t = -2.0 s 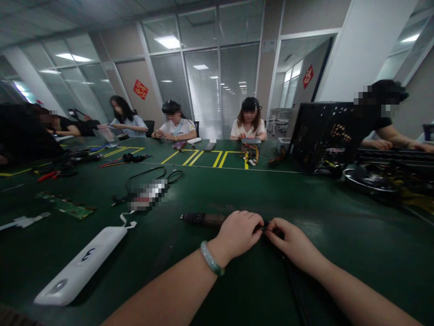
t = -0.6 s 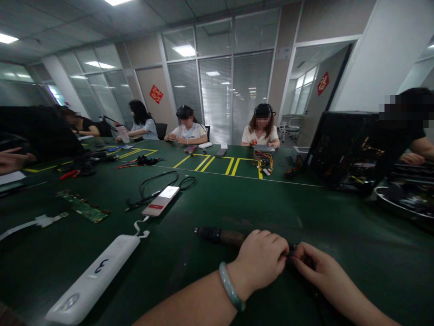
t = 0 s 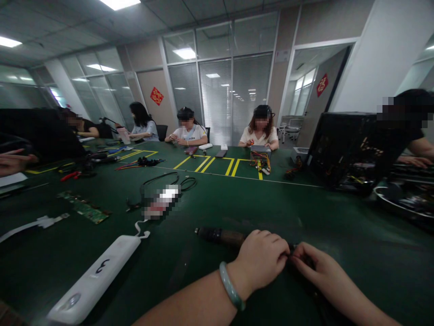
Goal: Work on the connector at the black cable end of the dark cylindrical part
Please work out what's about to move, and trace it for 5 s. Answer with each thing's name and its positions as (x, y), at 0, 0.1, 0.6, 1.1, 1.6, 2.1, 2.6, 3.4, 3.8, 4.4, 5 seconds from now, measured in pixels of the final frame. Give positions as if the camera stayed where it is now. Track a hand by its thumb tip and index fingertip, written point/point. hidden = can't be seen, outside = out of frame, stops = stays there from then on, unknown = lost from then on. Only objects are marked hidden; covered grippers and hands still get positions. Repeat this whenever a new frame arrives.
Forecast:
right hand: (292, 259)/(297, 266) (292, 259)/(296, 266) (294, 260)/(296, 266) (295, 258)/(297, 265) (296, 259)/(297, 265) (296, 259)/(297, 264) (296, 259)/(295, 264) (296, 260)/(296, 265) (296, 264)/(296, 269) (300, 263)/(300, 268) (296, 261)/(296, 267)

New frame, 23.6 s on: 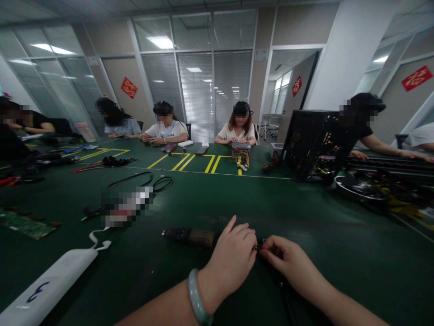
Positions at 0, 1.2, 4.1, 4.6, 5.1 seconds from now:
dark cylindrical electric screwdriver with black cable: (209, 239) (209, 239) hidden hidden outside
left hand: (256, 249)/(258, 249) (254, 248)/(256, 250) (222, 227)/(226, 215) (232, 233)/(230, 216) (240, 239)/(233, 217)

